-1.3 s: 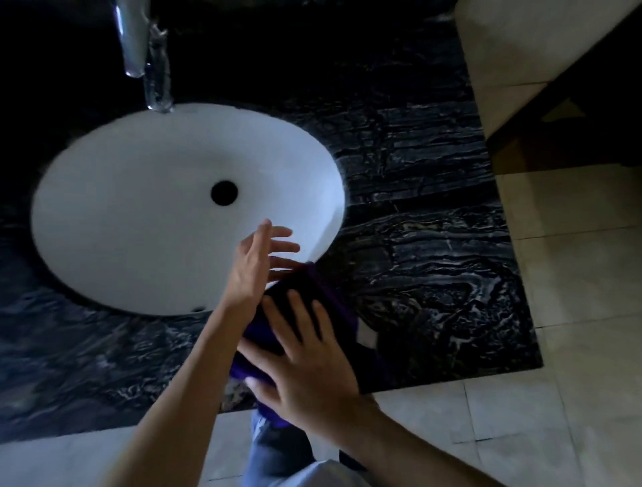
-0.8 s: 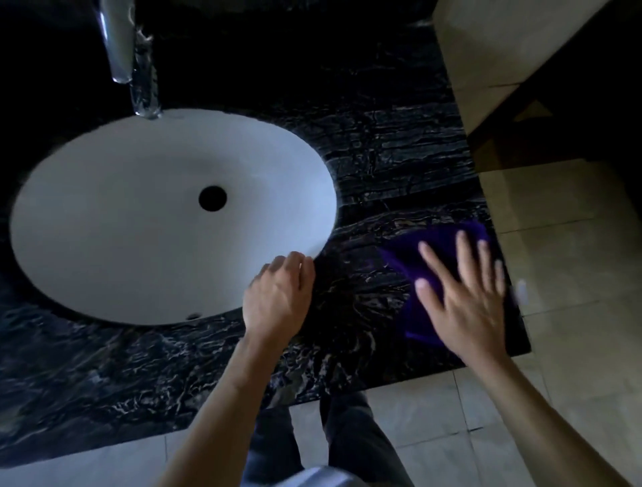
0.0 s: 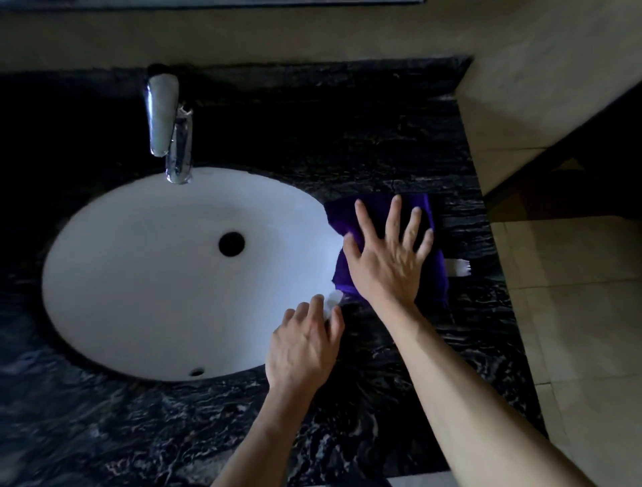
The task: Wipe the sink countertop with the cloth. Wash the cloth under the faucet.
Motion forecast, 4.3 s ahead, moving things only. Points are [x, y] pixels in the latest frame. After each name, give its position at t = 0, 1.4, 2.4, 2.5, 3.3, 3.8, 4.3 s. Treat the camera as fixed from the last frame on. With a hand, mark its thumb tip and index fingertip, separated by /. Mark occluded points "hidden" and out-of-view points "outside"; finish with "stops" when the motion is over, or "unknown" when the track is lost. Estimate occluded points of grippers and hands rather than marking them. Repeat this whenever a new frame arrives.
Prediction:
purple cloth: [386, 249] [380, 246] [223, 270] [207, 274] [181, 255] [209, 224] [237, 216]
chrome faucet lever handle: [162, 112] [158, 100] [159, 119] stops
left hand: [335, 307]/[323, 308] [152, 106]/[168, 121] [204, 242]/[221, 250] [187, 235]/[208, 243] [142, 267]/[136, 227] [170, 232]/[169, 234] [198, 200]/[212, 203]
right hand: [350, 241]/[364, 206] [351, 236]/[366, 201] [228, 243]/[222, 234] [206, 237]/[195, 238] [238, 230]/[214, 205] [248, 224]/[237, 216] [269, 187]/[264, 190]

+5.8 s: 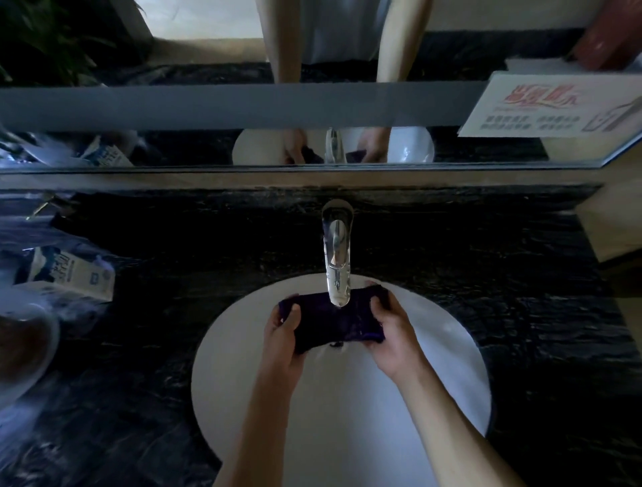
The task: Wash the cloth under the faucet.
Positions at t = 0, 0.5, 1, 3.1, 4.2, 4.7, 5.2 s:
purple cloth: [334, 319] [337, 319] [320, 330] [328, 332] [373, 320] [335, 329] [324, 331]
right hand: [369, 298]/[363, 285] [328, 317]/[332, 306] [343, 298]/[333, 307] [359, 288]/[344, 304] [385, 307]/[387, 292] [327, 304]/[329, 307] [364, 304]/[343, 310]

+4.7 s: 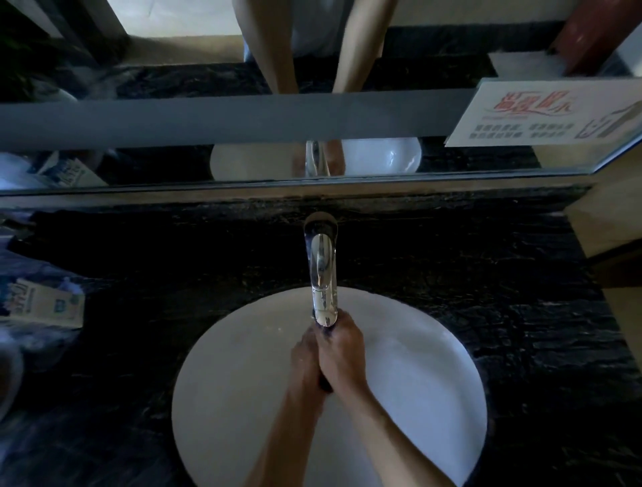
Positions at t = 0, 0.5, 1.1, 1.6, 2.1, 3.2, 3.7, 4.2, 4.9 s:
purple cloth: [324, 346] [312, 349] [324, 343] [316, 345] [308, 346] [354, 336] [335, 345] [316, 354] [333, 345]
left hand: [324, 325]/[335, 333] [269, 331]/[284, 335] [287, 325]/[299, 321] unknown
right hand: [315, 320]/[317, 323] [353, 318]/[331, 325] [359, 323]/[339, 320] unknown

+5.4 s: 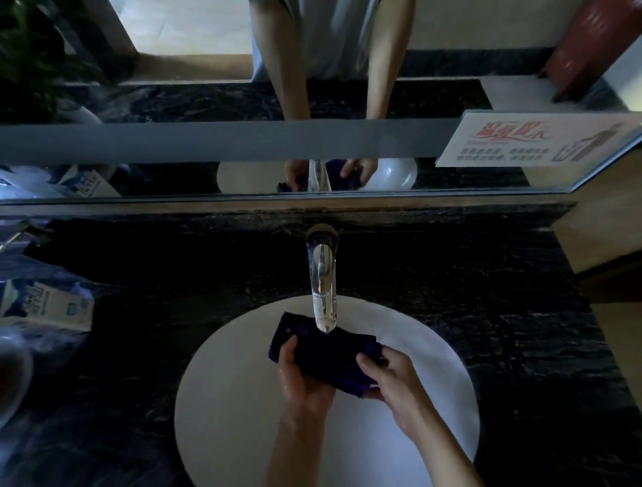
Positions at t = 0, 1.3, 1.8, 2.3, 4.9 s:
purple cloth: [327, 355] [317, 364] [327, 379] [345, 407] [347, 392]
left hand: [303, 333]/[325, 326] [300, 349]/[321, 341] [319, 380]/[305, 349] [301, 373]/[308, 366] [366, 424]/[344, 379]
right hand: [356, 354]/[351, 345] [354, 337]/[333, 352] [350, 351]/[330, 356] [347, 381]/[348, 397] [351, 359]/[346, 367]

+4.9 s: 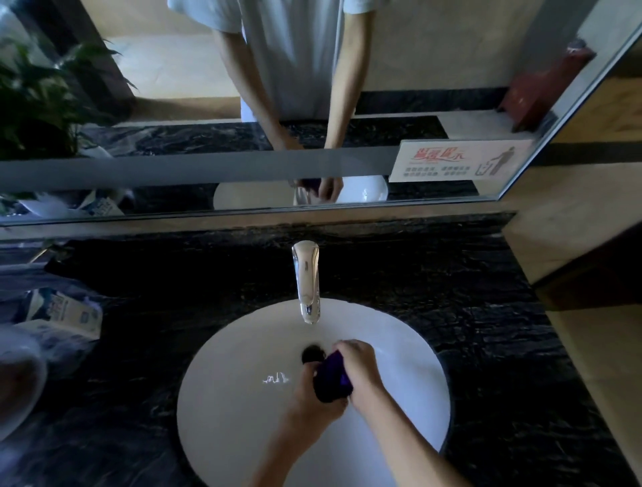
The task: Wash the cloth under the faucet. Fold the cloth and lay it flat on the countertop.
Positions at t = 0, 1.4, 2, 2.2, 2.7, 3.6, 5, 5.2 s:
purple cloth: [332, 378] [366, 413] [533, 389] [523, 386] [542, 406] [528, 360] [552, 388] [541, 400]
left hand: [349, 400]/[330, 368] [329, 418]/[327, 413] [491, 368]/[489, 374] [491, 390]/[472, 379] [501, 421]/[497, 365] [481, 325]/[462, 335] outside/[545, 478] outside/[510, 479]
right hand: [335, 349]/[331, 356] [401, 407]/[396, 388] [583, 383]/[589, 380] [572, 392]/[581, 385] [576, 431]/[569, 389] [563, 312]/[574, 330] [638, 470]/outside outside

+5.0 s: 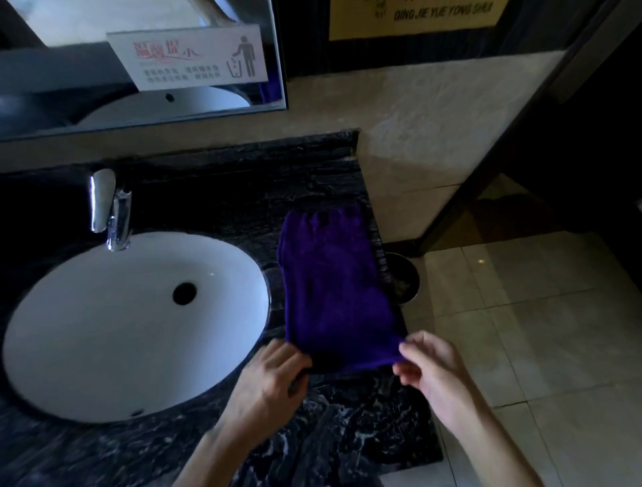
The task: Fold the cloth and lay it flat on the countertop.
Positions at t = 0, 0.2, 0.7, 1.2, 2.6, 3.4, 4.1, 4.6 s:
purple cloth: [336, 289] [336, 303] [339, 303] [341, 304] [341, 311] [340, 323] stops
left hand: [305, 373]/[308, 364] [282, 378]/[282, 368] [306, 384]/[294, 388] [318, 376]/[314, 371] [312, 392]/[317, 387] [307, 419]/[284, 408] [330, 339]/[318, 307] [308, 253]/[288, 228]
right hand: [398, 351]/[402, 352] [403, 377]/[403, 380] [400, 369]/[401, 376] [398, 370]/[400, 376] [407, 385]/[401, 382] [405, 396]/[414, 405] [363, 340]/[372, 305] [346, 251]/[358, 225]

